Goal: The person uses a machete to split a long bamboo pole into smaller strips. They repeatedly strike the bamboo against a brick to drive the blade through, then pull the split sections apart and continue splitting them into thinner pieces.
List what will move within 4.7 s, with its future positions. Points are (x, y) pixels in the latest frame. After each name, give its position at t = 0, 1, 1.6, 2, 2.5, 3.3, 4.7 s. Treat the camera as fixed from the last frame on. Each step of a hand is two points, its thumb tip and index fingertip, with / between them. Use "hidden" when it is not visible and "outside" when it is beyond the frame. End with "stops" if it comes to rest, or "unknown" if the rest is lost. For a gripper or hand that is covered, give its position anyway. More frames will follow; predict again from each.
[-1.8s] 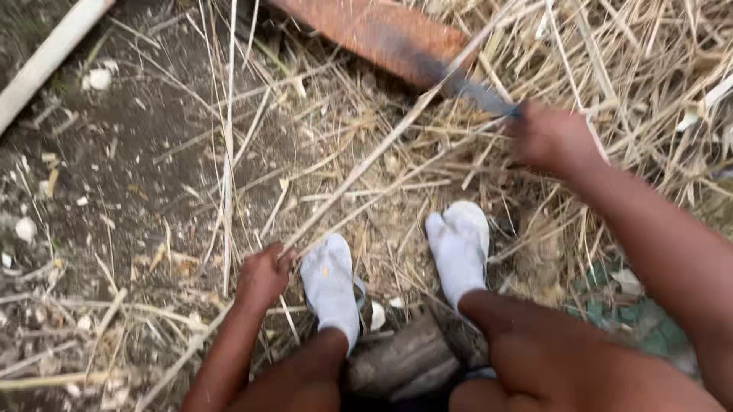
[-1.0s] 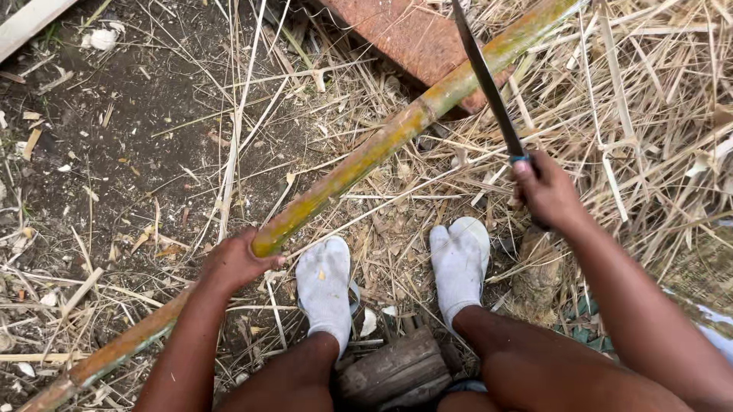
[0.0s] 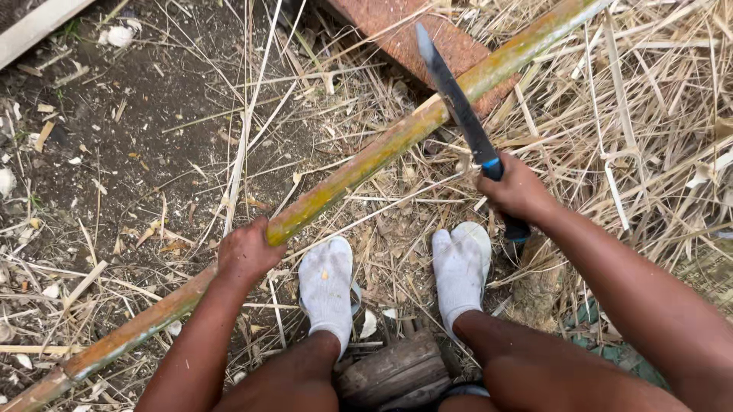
machete with black and blue handle: (470, 126) (449, 167) (465, 147) (469, 141) (531, 131) (516, 111) (537, 97)
left hand: (281, 245)/(265, 230) (285, 245)/(278, 229) (282, 254)/(276, 234) (288, 247)/(282, 229) (269, 256)/(253, 229) (267, 242)/(249, 240) (271, 255)/(257, 248)
right hand: (489, 172)/(495, 164) (486, 198)/(489, 188) (481, 204)/(483, 189) (488, 194)/(496, 190) (526, 192)/(537, 190) (508, 160)/(513, 154) (501, 168)/(507, 160)

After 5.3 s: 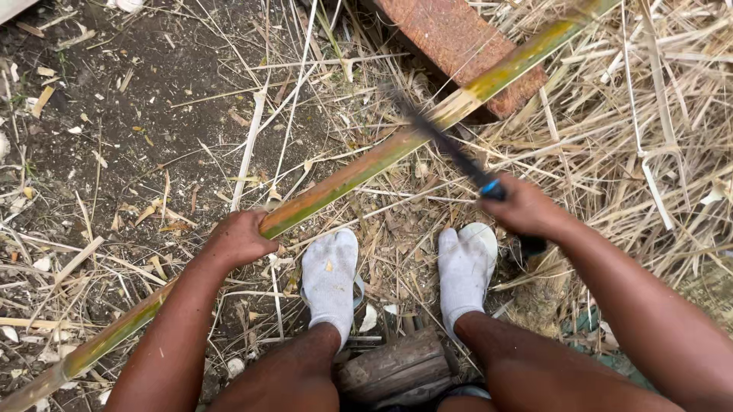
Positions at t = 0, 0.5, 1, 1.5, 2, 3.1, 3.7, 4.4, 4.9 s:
machete with black and blue handle: (458, 158) (519, 120) (480, 145) (483, 133) (526, 122) (580, 103) (531, 107) (522, 108) (576, 85)
long yellow-green bamboo pole: (349, 177) (384, 181) (354, 185) (352, 185) (347, 184) (351, 182) (365, 160) (355, 170) (353, 174)
left hand: (274, 247)/(266, 236) (351, 227)/(325, 164) (282, 251)/(256, 243) (280, 256)/(256, 233) (279, 257)/(258, 239) (277, 261)/(268, 242) (369, 199)/(335, 132) (261, 229)/(240, 232) (261, 240)/(246, 231)
right hand: (489, 202)/(491, 191) (517, 176)/(528, 171) (505, 194)/(514, 188) (510, 183)/(519, 177) (518, 177)/(523, 168) (526, 168)/(533, 162) (514, 161)/(527, 154) (525, 152)/(534, 147) (533, 145)/(541, 134)

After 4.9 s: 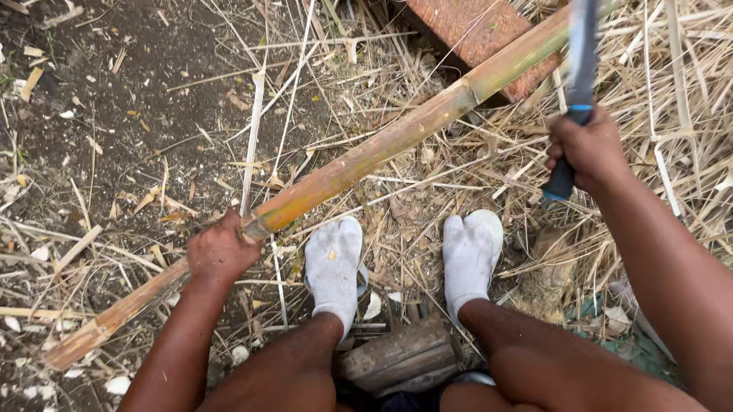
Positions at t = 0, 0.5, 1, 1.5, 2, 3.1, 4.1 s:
machete with black and blue handle: (581, 80) (539, 112) (517, 105) (428, 205) (463, 145) (544, 94) (515, 109)
long yellow-green bamboo pole: (349, 168) (355, 172) (368, 168) (378, 162) (389, 145) (458, 101) (461, 106)
left hand: (255, 237)/(239, 227) (267, 248)/(252, 243) (267, 253)/(259, 239) (270, 242)/(263, 229) (341, 218)/(314, 156) (286, 237)/(264, 227) (280, 254)/(260, 245)
right hand: (535, 141)/(543, 130) (517, 160)/(526, 150) (528, 169)/(532, 158) (480, 226)/(477, 210) (478, 207)/(487, 196) (518, 159)/(525, 157) (494, 187)/(504, 180)

